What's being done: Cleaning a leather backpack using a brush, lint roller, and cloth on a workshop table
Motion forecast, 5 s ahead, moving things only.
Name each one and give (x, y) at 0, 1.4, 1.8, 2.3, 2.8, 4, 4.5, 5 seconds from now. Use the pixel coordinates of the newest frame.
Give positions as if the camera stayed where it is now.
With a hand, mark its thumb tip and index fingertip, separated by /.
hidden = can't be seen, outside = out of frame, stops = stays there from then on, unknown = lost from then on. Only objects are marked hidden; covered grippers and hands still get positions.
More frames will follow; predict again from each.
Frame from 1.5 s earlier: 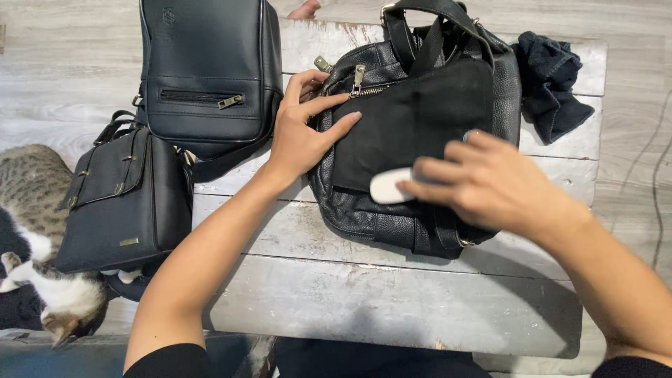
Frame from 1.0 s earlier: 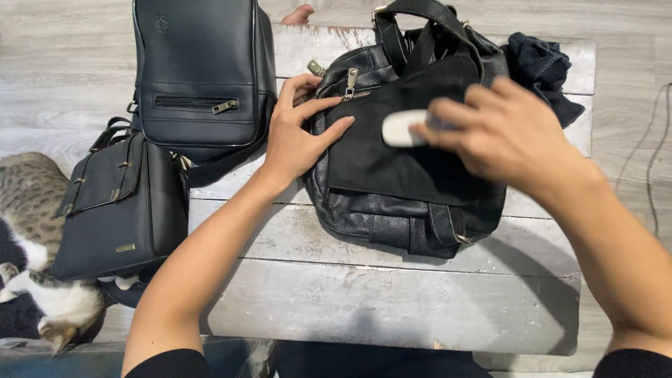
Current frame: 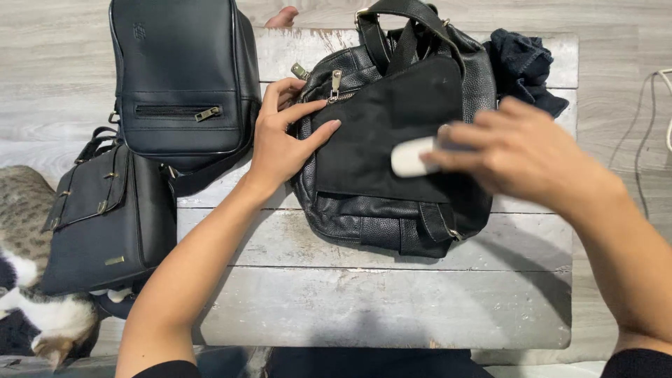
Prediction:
white brush with gray handle: (433, 153) (466, 129) (477, 177) (492, 190) (522, 178) (513, 204) stops
dark navy cloth: (523, 68) (523, 68) (523, 68) (523, 68) (523, 68) (312, 118) (329, 195) (341, 160)
black pebbled leather backpack: (393, 145) (398, 145) (399, 145) (400, 142) (403, 141) (402, 160) (394, 137) (398, 174)
left hand: (334, 122)/(326, 102) (336, 121)/(328, 103) (337, 122)/(329, 102) (338, 120)/(330, 102) (316, 105)/(326, 101) (297, 118)/(313, 92) (320, 116)/(324, 103) (321, 119)/(335, 98)
right hand: (474, 159)/(424, 154) (505, 137)/(456, 125) (505, 189)/(467, 174) (519, 196)/(488, 191) (514, 180)/(521, 161) (344, 131)/(308, 118) (359, 213)/(327, 202) (367, 165)/(336, 146)

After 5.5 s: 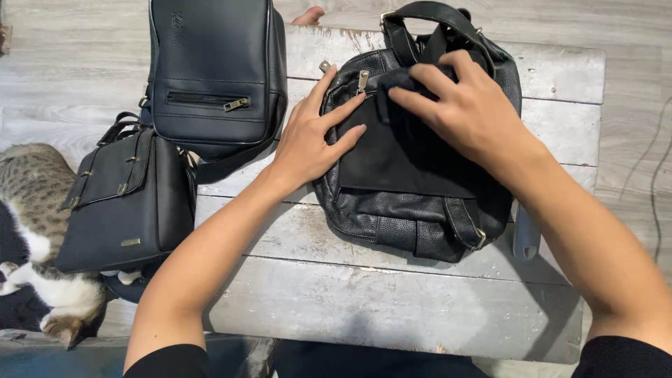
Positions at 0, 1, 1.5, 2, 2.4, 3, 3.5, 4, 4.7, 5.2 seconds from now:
dark navy cloth: (399, 89) (441, 87) (456, 158) (475, 154) (529, 166) (553, 87) (555, 84) (550, 83) (559, 86) (576, 101)
black pebbled leather backpack: (415, 155) (417, 148) (419, 146) stops
left hand: (361, 130)/(366, 96) (362, 128)/(365, 97) (363, 128)/(367, 99) (364, 128)/(364, 90) (360, 121)/(359, 97) (372, 108)/(370, 94) (397, 112)/(396, 94) (278, 108)/(255, 113) (210, 88)/(200, 55) (359, 171)/(353, 123)
right hand: (422, 97)/(395, 89) (458, 120)/(431, 96) (490, 173)/(456, 155) (521, 163)/(473, 146) (559, 159)/(526, 145) (552, 98)/(571, 67) (564, 91)/(566, 70) (560, 91)/(561, 72) (556, 99)/(559, 88) (526, 152)/(542, 161)

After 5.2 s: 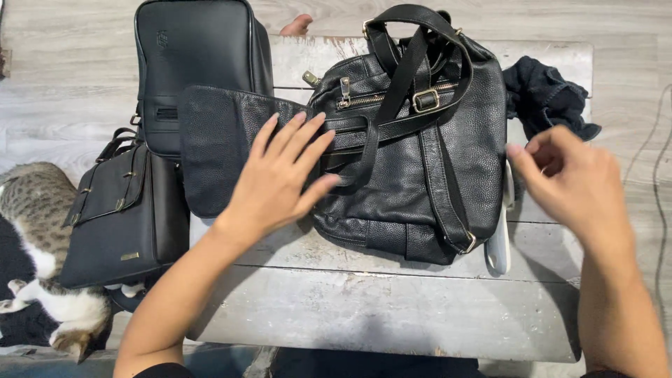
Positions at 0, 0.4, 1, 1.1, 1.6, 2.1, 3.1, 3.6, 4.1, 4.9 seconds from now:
white brush with gray handle: (503, 218) (503, 218) (503, 218) (503, 218) (503, 218) (515, 211) (476, 115) (572, 113) (549, 99) (545, 152)
black pebbled leather backpack: (403, 152) (405, 152) (403, 155) (402, 151) (407, 153) (408, 154) (407, 156) (406, 157) (407, 157) (409, 167)
left hand: (340, 179)/(333, 132) (324, 157)/(325, 117) (334, 160)/(335, 117) (358, 169)/(344, 116) (360, 134)/(355, 118) (387, 119)/(384, 97) (332, 138)/(263, 148) (320, 102)/(314, 122) (338, 147)/(337, 160) (432, 134)/(426, 136)
right hand: (510, 152)/(527, 160) (465, 188)/(481, 171) (431, 132)/(472, 132) (479, 94)/(508, 99) (523, 180)/(539, 187) (501, 234)/(522, 241) (461, 145)/(485, 133) (540, 152)/(519, 135) (514, 120)/(505, 129) (552, 168)/(567, 159)

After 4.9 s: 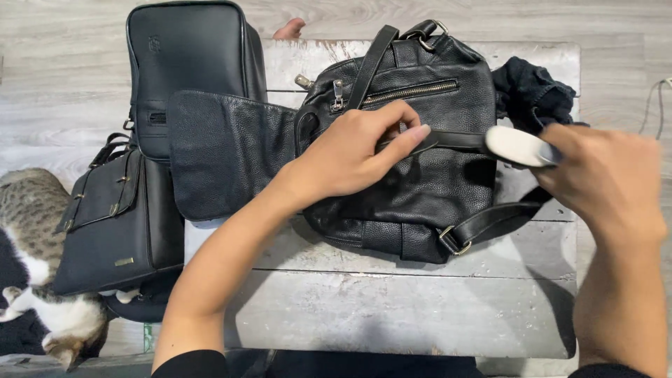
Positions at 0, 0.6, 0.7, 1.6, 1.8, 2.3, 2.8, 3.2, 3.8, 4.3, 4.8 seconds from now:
white brush with gray handle: (536, 150) (573, 188) (566, 190) (574, 216) (528, 203) (545, 162) (408, 172) (336, 168) (353, 168) (402, 171) (378, 171)
black pebbled leather backpack: (401, 168) (399, 154) (399, 155) (399, 154) (397, 152) (395, 152) (392, 141) (390, 133) (390, 132) (389, 149) (391, 144)
left hand: (423, 135)/(418, 136) (345, 152)/(360, 134) (352, 156)/(358, 136) (361, 181)/(371, 163) (363, 176)/(370, 162) (321, 176)/(313, 169) (321, 167)/(309, 161) (316, 179)/(305, 165) (320, 179)/(313, 167) (320, 183)/(303, 172) (318, 179)/(299, 168)
right hand: (543, 166)/(557, 157) (557, 199)/(563, 188) (553, 211)/(552, 188) (536, 231)/(545, 200) (510, 220)/(507, 199) (522, 176)/(522, 173) (417, 189)/(410, 158) (343, 175)/(331, 159) (366, 183)/(351, 149) (410, 183)/(400, 155) (387, 182)/(376, 163)

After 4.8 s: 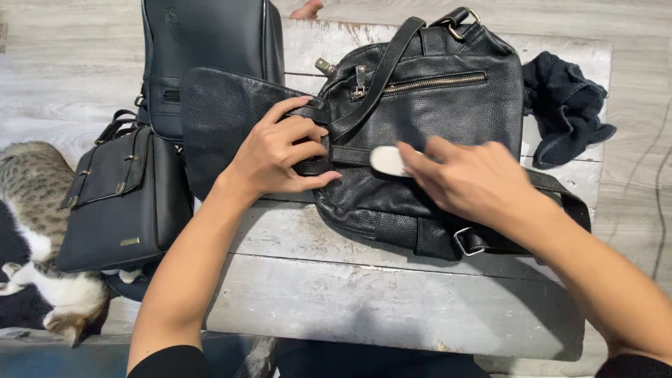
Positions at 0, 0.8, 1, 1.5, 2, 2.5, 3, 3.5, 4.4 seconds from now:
white brush with gray handle: (404, 162) (447, 166) (433, 164) (371, 161) (440, 166) (441, 165) (374, 157) (413, 163) (469, 157)
left hand: (340, 167)/(322, 154) (350, 162)/(344, 141) (349, 163)/(342, 143) (342, 163)/(347, 137) (347, 162)/(343, 142) (348, 161)/(343, 143) (341, 163)/(342, 144) (346, 163)/(346, 143) (376, 173)/(368, 155)
right hand: (413, 174)/(402, 153) (453, 176)/(443, 149) (438, 178)/(432, 148) (381, 176)/(370, 143) (450, 179)/(441, 160) (450, 176)/(438, 157) (376, 169)/(369, 140) (414, 173)/(411, 147) (433, 201)/(460, 127)

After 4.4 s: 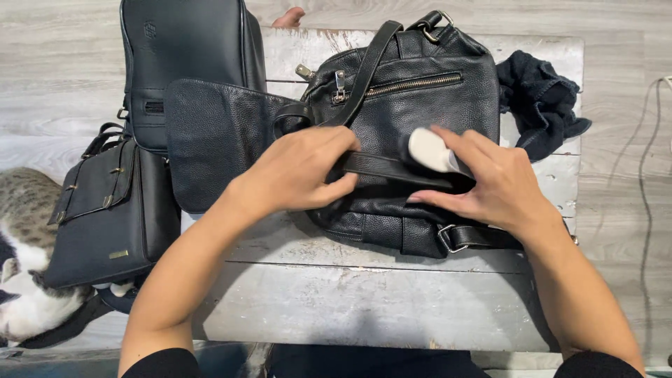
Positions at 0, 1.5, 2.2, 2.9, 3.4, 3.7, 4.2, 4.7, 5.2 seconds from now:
white brush with gray handle: (445, 155) (398, 154) (404, 157) (436, 160) (400, 157) (414, 161) (414, 159) (411, 159) (406, 158)
left hand: (355, 175)/(347, 158) (336, 149)/(333, 151) (332, 146)/(330, 151) (328, 146)/(324, 154) (330, 149)/(325, 154) stops
right hand: (414, 200)/(434, 127) (400, 168)/(387, 135) (409, 173)/(393, 138) (441, 173)/(428, 142) (404, 173)/(392, 140) (420, 177)/(406, 142) (418, 169)/(409, 154) (413, 175)/(400, 142) (407, 172)/(393, 141)

